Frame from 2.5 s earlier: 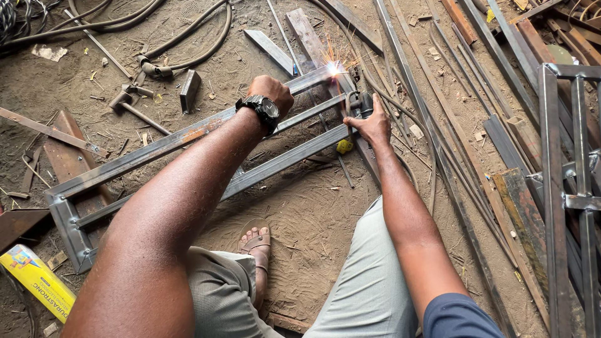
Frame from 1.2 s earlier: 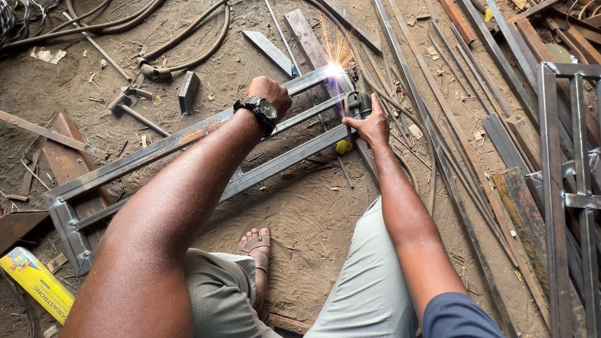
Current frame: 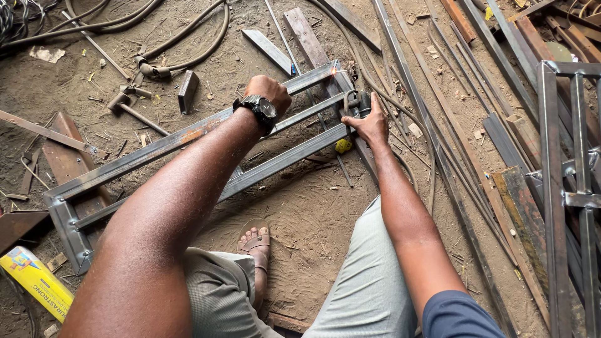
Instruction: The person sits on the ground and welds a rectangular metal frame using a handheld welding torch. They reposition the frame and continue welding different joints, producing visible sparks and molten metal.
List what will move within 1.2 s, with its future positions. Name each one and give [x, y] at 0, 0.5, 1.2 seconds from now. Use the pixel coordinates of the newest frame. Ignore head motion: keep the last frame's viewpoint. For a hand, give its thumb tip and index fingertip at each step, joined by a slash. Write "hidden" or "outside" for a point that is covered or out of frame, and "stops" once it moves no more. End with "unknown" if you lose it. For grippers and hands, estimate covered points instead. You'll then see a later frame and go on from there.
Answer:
black welding torch (electrode holder): [362, 98] [361, 99] [380, 115]
right hand: [335, 114]/[377, 82] [334, 114]/[376, 82] [358, 136]/[398, 107]

